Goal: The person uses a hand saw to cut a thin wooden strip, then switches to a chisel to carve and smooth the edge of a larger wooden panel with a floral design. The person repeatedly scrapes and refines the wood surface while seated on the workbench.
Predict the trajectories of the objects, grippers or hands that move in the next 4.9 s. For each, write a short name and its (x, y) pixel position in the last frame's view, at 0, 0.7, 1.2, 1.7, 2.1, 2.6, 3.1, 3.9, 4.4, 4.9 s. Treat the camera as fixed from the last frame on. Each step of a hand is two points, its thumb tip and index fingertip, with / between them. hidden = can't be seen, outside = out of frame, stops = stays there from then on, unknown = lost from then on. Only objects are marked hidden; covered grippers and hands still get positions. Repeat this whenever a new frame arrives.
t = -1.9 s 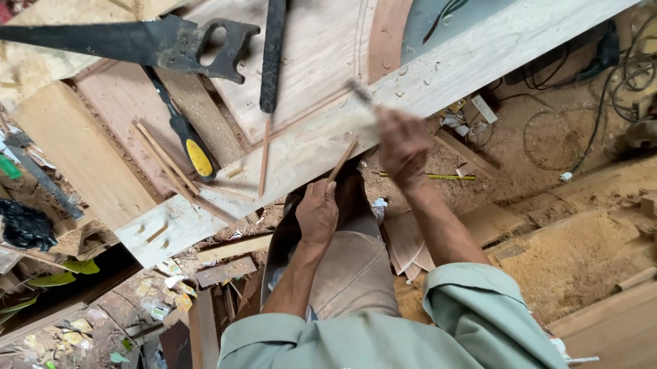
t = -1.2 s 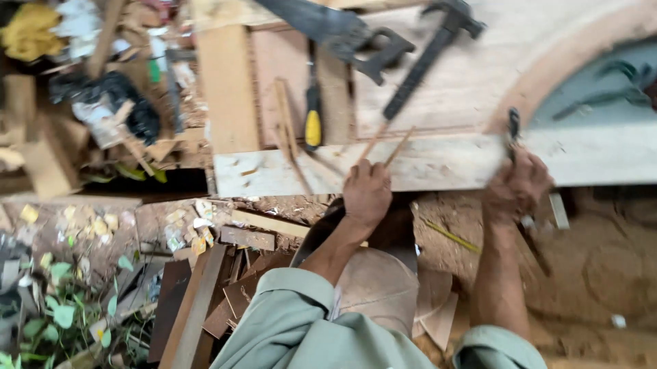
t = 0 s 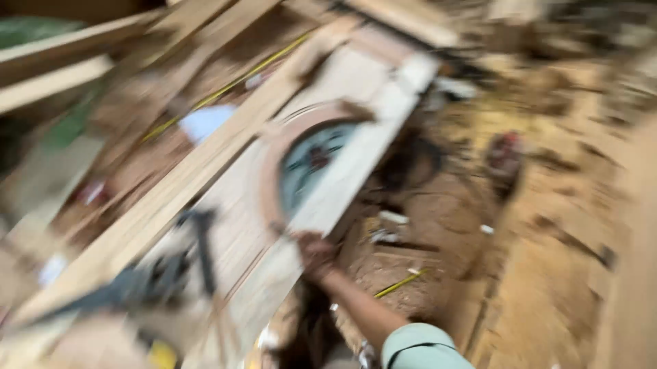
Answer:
black metal spokeshave: (298, 241) (285, 307) (304, 282) (299, 295) (294, 303) (295, 282) (274, 312) (286, 248) (291, 251) (299, 240)
thin wooden stick: hidden (245, 339) (274, 313) (249, 327) (249, 328) (272, 324) (272, 307) (267, 311) (272, 308) (271, 314)
left hand: (184, 280)/(183, 265) (260, 328)/(254, 326) (283, 329)/(276, 321) (269, 320)/(266, 324) (258, 319)/(251, 327) (276, 335)/(270, 334) (277, 324)/(282, 334) (276, 328)/(278, 332) stops
right hand: (314, 236)/(299, 228) (277, 322)/(282, 318) (296, 293)/(298, 286) (293, 308)/(293, 302) (287, 322)/(289, 313) (292, 297)/(292, 289) (282, 319)/(271, 313) (294, 257)/(286, 251) (292, 274)/(285, 268) (305, 251)/(297, 244)

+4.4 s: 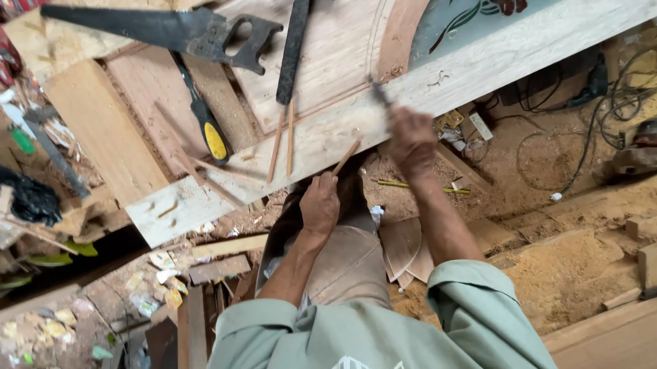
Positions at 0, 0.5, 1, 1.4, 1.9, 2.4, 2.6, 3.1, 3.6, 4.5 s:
black metal spokeshave: (393, 111) (411, 104) (403, 97) (406, 96) (358, 150) (397, 103) (348, 163) (379, 135) (391, 109) (395, 104)
right hand: (378, 137)/(374, 125) (408, 120)/(406, 106) (404, 112)/(400, 105) (400, 112)/(397, 98) (359, 157)/(356, 146) (390, 119)/(386, 109) (360, 159)/(355, 151) (376, 143)/(376, 132) (389, 124)/(383, 110) (394, 120)/(391, 110)

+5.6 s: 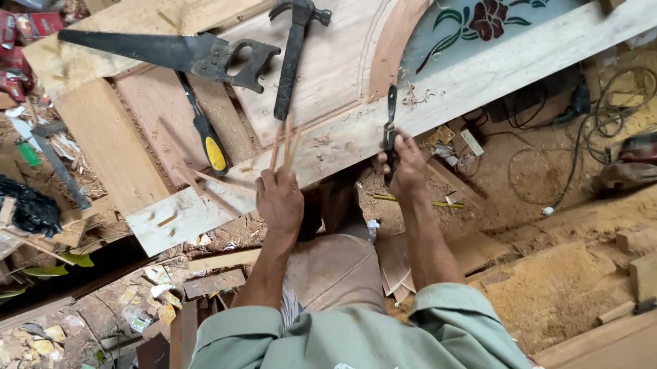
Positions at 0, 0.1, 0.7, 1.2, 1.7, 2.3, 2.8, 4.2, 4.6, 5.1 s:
black metal spokeshave: (390, 134) (380, 142) (345, 178) (356, 172) (348, 185) (388, 180) (387, 184) (338, 173) (407, 117) (341, 178)
thin wooden stick: (177, 144) (177, 144) (177, 144) (177, 144) (177, 144) (177, 144) (195, 157) (350, 164) stops
left hand: (293, 171)/(288, 179) (288, 169)/(276, 165) (347, 169)/(345, 166) (337, 174)/(328, 159) (340, 184)/(338, 187) (198, 162)/(186, 166) (211, 175)/(212, 171) (336, 188)/(336, 183) (336, 188)/(334, 183) (336, 190)/(335, 190)
right hand: (400, 136)/(397, 128) (393, 144)/(387, 136) (356, 181)/(352, 165) (366, 175)/(364, 163) (353, 189)/(354, 179) (390, 172)/(396, 176) (384, 179)/(391, 179) (344, 181)/(337, 172) (409, 124)/(405, 115) (353, 180)/(347, 170)

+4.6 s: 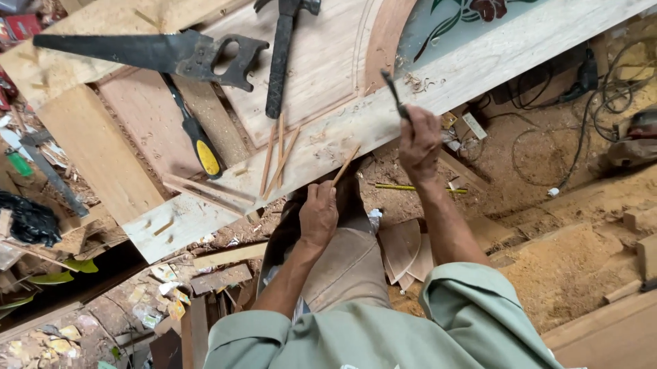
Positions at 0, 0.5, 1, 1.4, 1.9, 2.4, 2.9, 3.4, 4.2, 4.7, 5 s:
black metal spokeshave: (404, 113) (338, 180) (377, 141) (395, 117) (352, 168) (373, 139) (376, 135) (418, 93) (412, 96) stops
thin wooden stick: (343, 169) (346, 169) (345, 171) (345, 171) (347, 171) (345, 174) (343, 176) (335, 181) (296, 150) stops
left hand: (333, 190)/(332, 185) (334, 191)/(333, 191) (338, 187)/(336, 186) (336, 189)/(334, 192) (341, 188)/(336, 189) (340, 191)/(335, 195) (338, 192)/(334, 195) (334, 199)/(339, 201) (276, 198)/(277, 191) (225, 193)/(205, 196) (220, 197)/(209, 196)
right hand: (407, 121)/(403, 111) (351, 181)/(344, 171) (375, 152)/(374, 139) (398, 132)/(396, 121) (357, 180)/(351, 170) (380, 152)/(373, 142) (380, 143)/(376, 136) (419, 95)/(423, 89) (414, 98)/(413, 96) stops

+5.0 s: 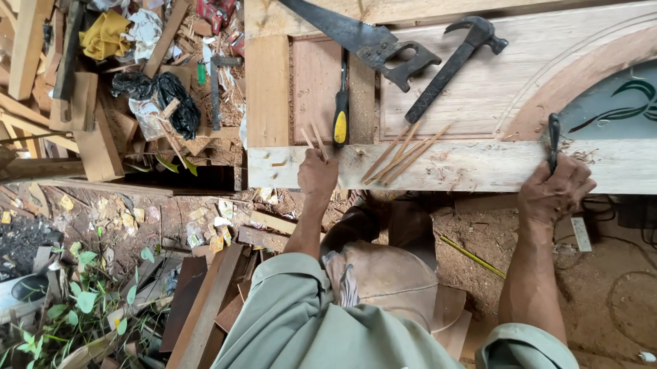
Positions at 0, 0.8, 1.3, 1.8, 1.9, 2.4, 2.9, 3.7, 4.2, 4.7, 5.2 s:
black metal spokeshave: (552, 160) (551, 204) (467, 192) (481, 186) (539, 167) (459, 192) (472, 186) (524, 178) (547, 166) (553, 172) (463, 188)
thin wooden stick: (322, 149) (460, 196) (467, 193) (458, 196) (461, 192) (463, 192) (460, 191) (456, 190) stops
left hand: (330, 160)/(322, 156) (450, 207)/(455, 210) (455, 201)/(447, 210) (450, 201)/(445, 212) (450, 202)/(444, 212) (450, 201)/(443, 199) (455, 198)/(445, 203) (450, 200)/(442, 203) (451, 202)/(438, 208) (445, 200)/(436, 201) (445, 198)/(435, 200)
right hand: (553, 161)/(556, 160) (548, 209)/(552, 203) (469, 200)/(470, 188) (488, 193)/(486, 180) (530, 181)/(534, 169) (463, 205)/(461, 191) (480, 196)/(479, 186) (519, 184)/(522, 177) (532, 179)/(539, 166) (546, 180)/(550, 171) (466, 197)/(465, 186)

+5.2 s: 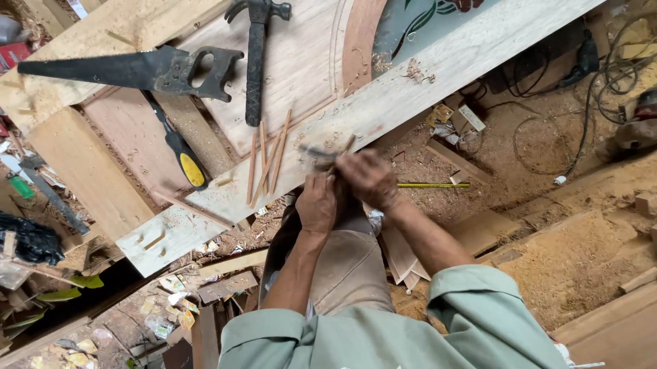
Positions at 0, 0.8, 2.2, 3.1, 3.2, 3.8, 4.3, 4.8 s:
black metal spokeshave: (339, 158) (352, 136) (396, 104) (397, 107) (400, 113) (332, 187) (360, 199) (376, 149)
thin wooden stick: (340, 158) (335, 163) (333, 164) (289, 154) stops
thin wooden stick: (193, 209) (193, 209) (193, 209) (193, 205) (187, 197) (271, 197) (321, 210) (347, 183)
left hand: (332, 173)/(326, 179) (330, 177)/(323, 185) (322, 177)/(316, 182) (209, 216)/(179, 206) (207, 220)/(175, 208) (273, 209)/(272, 203) (313, 211)/(319, 203) (344, 205)/(350, 202)
right hand: (346, 163)/(339, 155) (363, 150)/(356, 138) (394, 109)/(393, 96) (395, 111)/(398, 105) (390, 118)/(400, 116) (306, 195)/(310, 185) (326, 219)/(326, 196) (353, 158)/(358, 154)

